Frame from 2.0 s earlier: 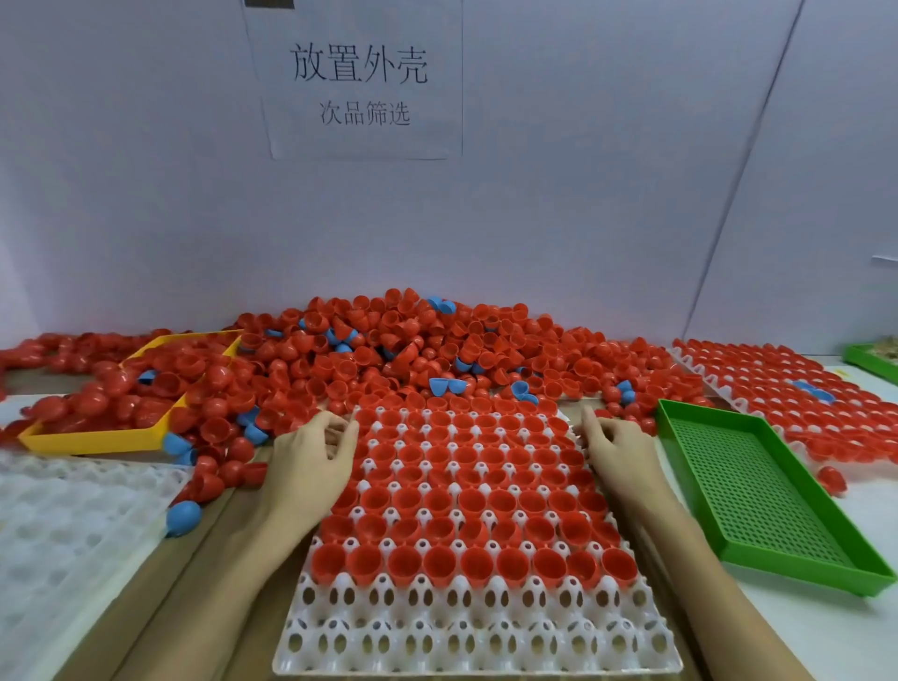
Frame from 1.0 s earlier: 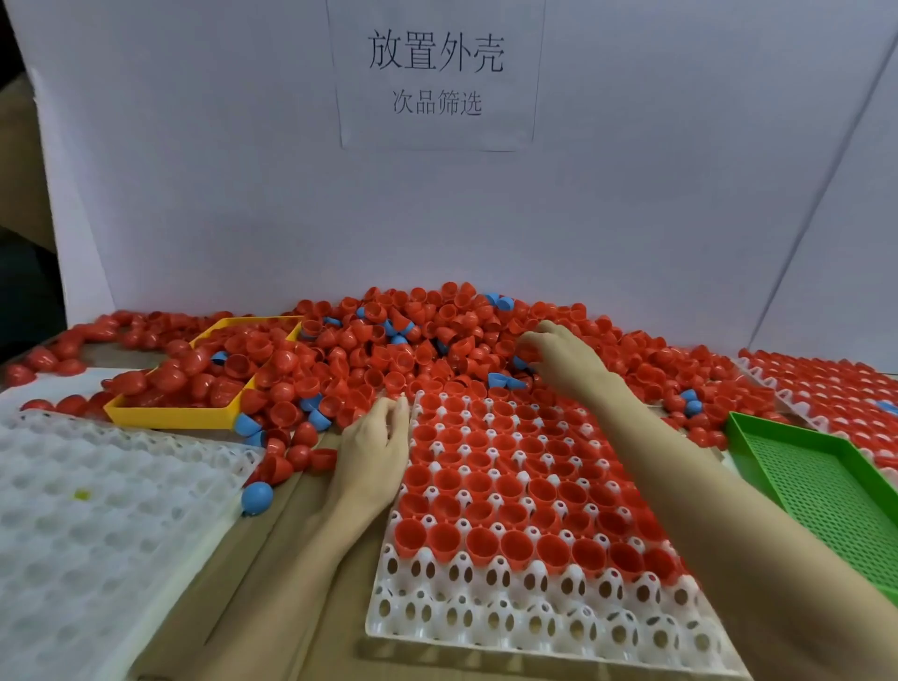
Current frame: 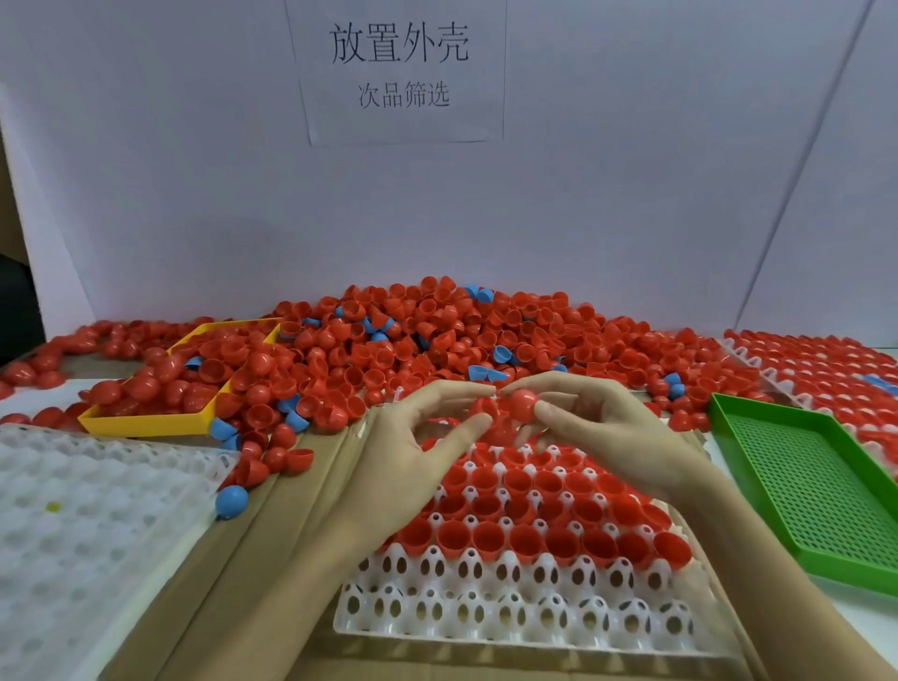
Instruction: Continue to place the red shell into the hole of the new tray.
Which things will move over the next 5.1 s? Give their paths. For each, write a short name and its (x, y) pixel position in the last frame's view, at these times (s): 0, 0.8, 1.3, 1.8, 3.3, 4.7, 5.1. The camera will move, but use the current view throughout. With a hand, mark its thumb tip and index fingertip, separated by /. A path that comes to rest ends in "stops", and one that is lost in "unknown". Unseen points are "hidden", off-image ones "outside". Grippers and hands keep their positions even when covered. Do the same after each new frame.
red plastic shell: (521, 406) (507, 447) (500, 481) (376, 559) (373, 574) stops
red plastic shell: (484, 413) (461, 458) (459, 483) (330, 539) (362, 608) stops
red plastic shell: hidden hidden hidden hidden (491, 440) (411, 576) (411, 576)
left hand: (486, 422)/(494, 392) (525, 471)/(509, 436) (502, 471)/(528, 444) (386, 551)/(382, 536) (471, 440)/(456, 429) (365, 422)/(369, 413) (372, 405)/(358, 401)
right hand: (531, 407)/(505, 391) (530, 414)/(528, 443) (502, 430)/(508, 469) (604, 354)/(575, 398) (497, 458)/(483, 429) (587, 382)/(559, 387) (581, 390)/(559, 400)

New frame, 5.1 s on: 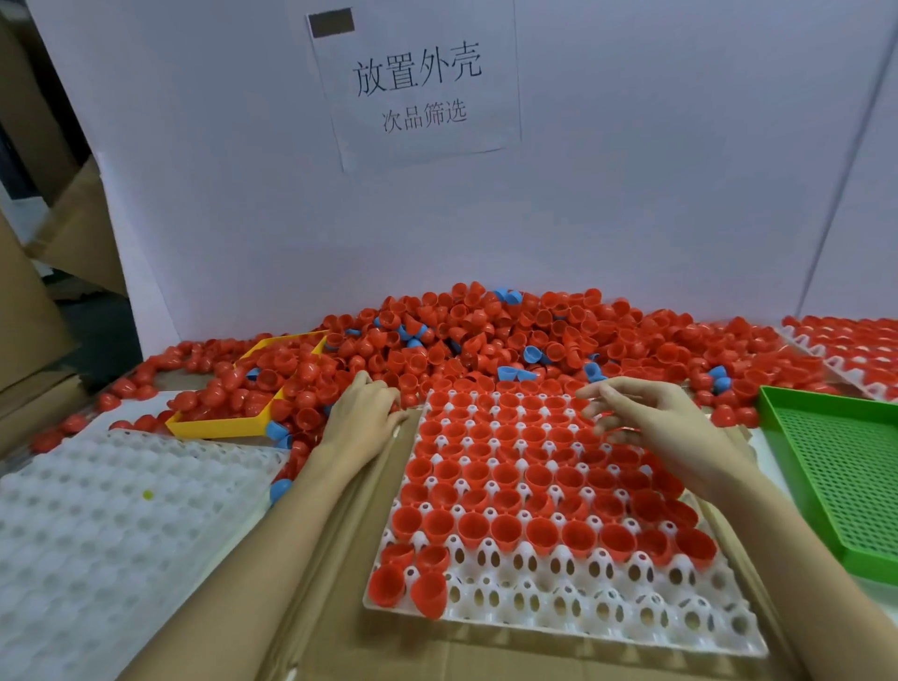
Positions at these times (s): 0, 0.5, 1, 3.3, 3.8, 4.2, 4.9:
red plastic shell: hidden (474, 396) (548, 399) (470, 561) stops
red plastic shell: hidden hidden (501, 394) (467, 591) stops
left hand: (406, 406)/(394, 402) (491, 415)/(479, 366) (505, 401)/(515, 372) (478, 474)/(457, 495) (484, 438)/(481, 448) (539, 463)/(532, 428) (408, 367)/(411, 353)
right hand: (601, 385)/(579, 396) (562, 398)/(542, 387) (542, 411)/(524, 389) (694, 407)/(667, 371) (639, 387)/(648, 366) (525, 437)/(514, 437) (575, 386)/(555, 407)

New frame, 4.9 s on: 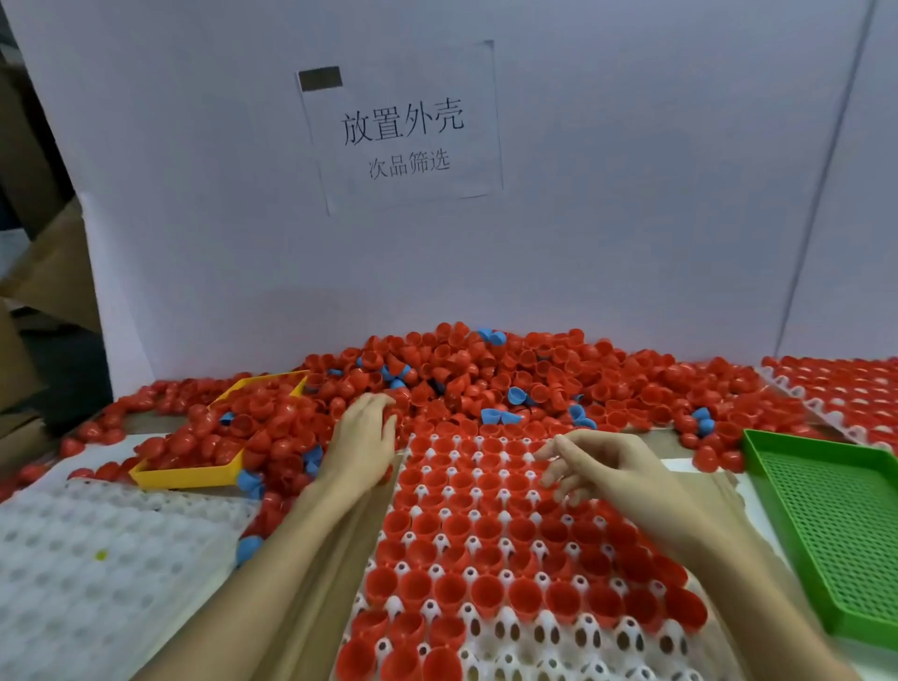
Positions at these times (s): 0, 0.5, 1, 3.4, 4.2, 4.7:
red plastic shell: hidden hidden (492, 433) (485, 629) stops
red plastic shell: hidden hidden (492, 463) (484, 678) stops
left hand: (389, 413)/(393, 399) (397, 393)/(409, 386) (493, 456)/(495, 437) (498, 544)/(509, 519) (318, 448)/(311, 431) (398, 429)/(405, 425)
right hand: (557, 438)/(538, 459) (562, 435)/(545, 458) (526, 468)/(511, 420) (538, 453)/(515, 465) (550, 457)/(531, 463) (561, 450)/(540, 455)

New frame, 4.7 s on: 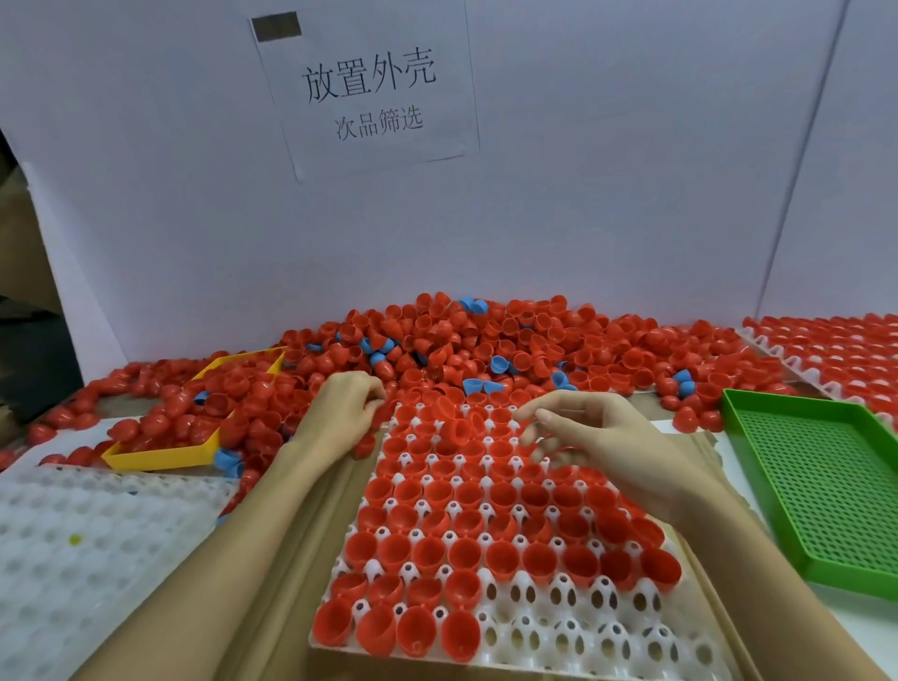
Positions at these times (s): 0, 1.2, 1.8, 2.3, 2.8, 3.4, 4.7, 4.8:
red plastic shell: hidden (478, 443) (491, 486) (496, 535) (502, 595) stops
red plastic shell: hidden (509, 451) hidden hidden (502, 643) stops
red plastic shell: hidden hidden hidden hidden hidden hidden (647, 389) (629, 398)
left hand: (377, 400)/(385, 396) (462, 446)/(481, 421) (490, 507)/(479, 470) unknown
right hand: (538, 413)/(517, 419) (503, 442)/(488, 440) (492, 472)/(487, 470) unknown

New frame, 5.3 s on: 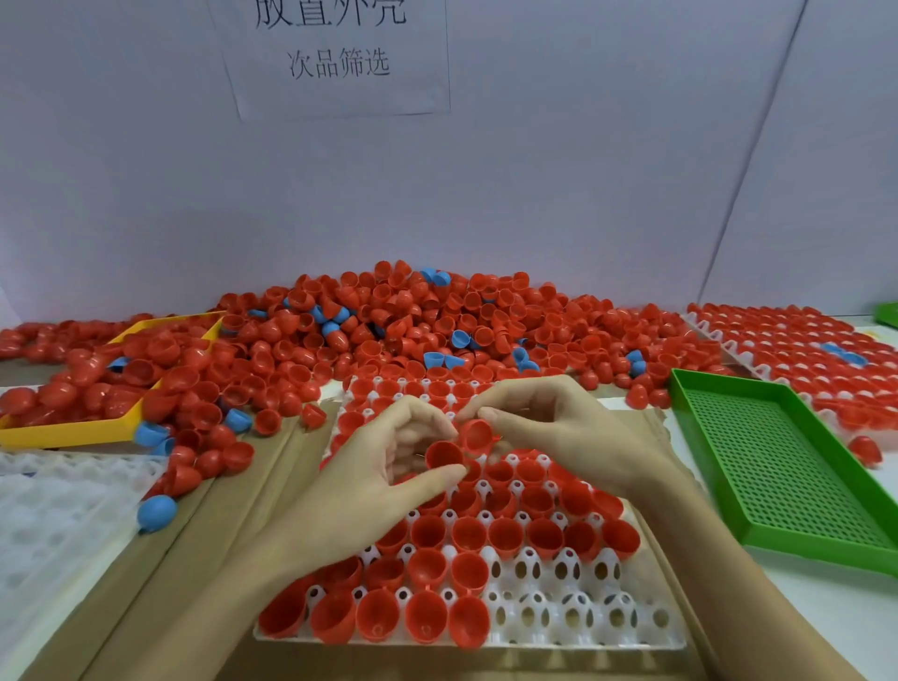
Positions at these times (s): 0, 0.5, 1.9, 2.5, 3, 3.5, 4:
red plastic shell: (445, 458) (453, 424) hidden hidden (510, 576) stops
red plastic shell: (477, 435) (480, 444) hidden hidden (516, 622) stops
left hand: (463, 470)/(456, 434) (452, 438)/(455, 416) unknown
right hand: (480, 410)/(459, 409) (485, 445)/(479, 435) unknown

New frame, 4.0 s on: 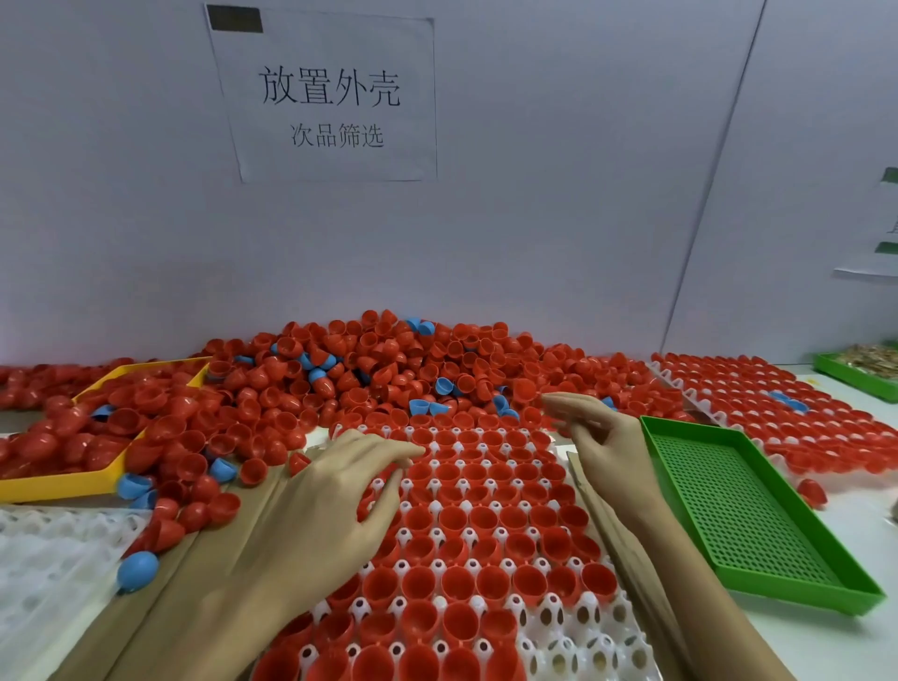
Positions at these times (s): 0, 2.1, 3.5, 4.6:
red plastic shell: hidden hidden (504, 434) (530, 464)
red plastic shell: (275, 667) hidden (522, 434) (517, 482)

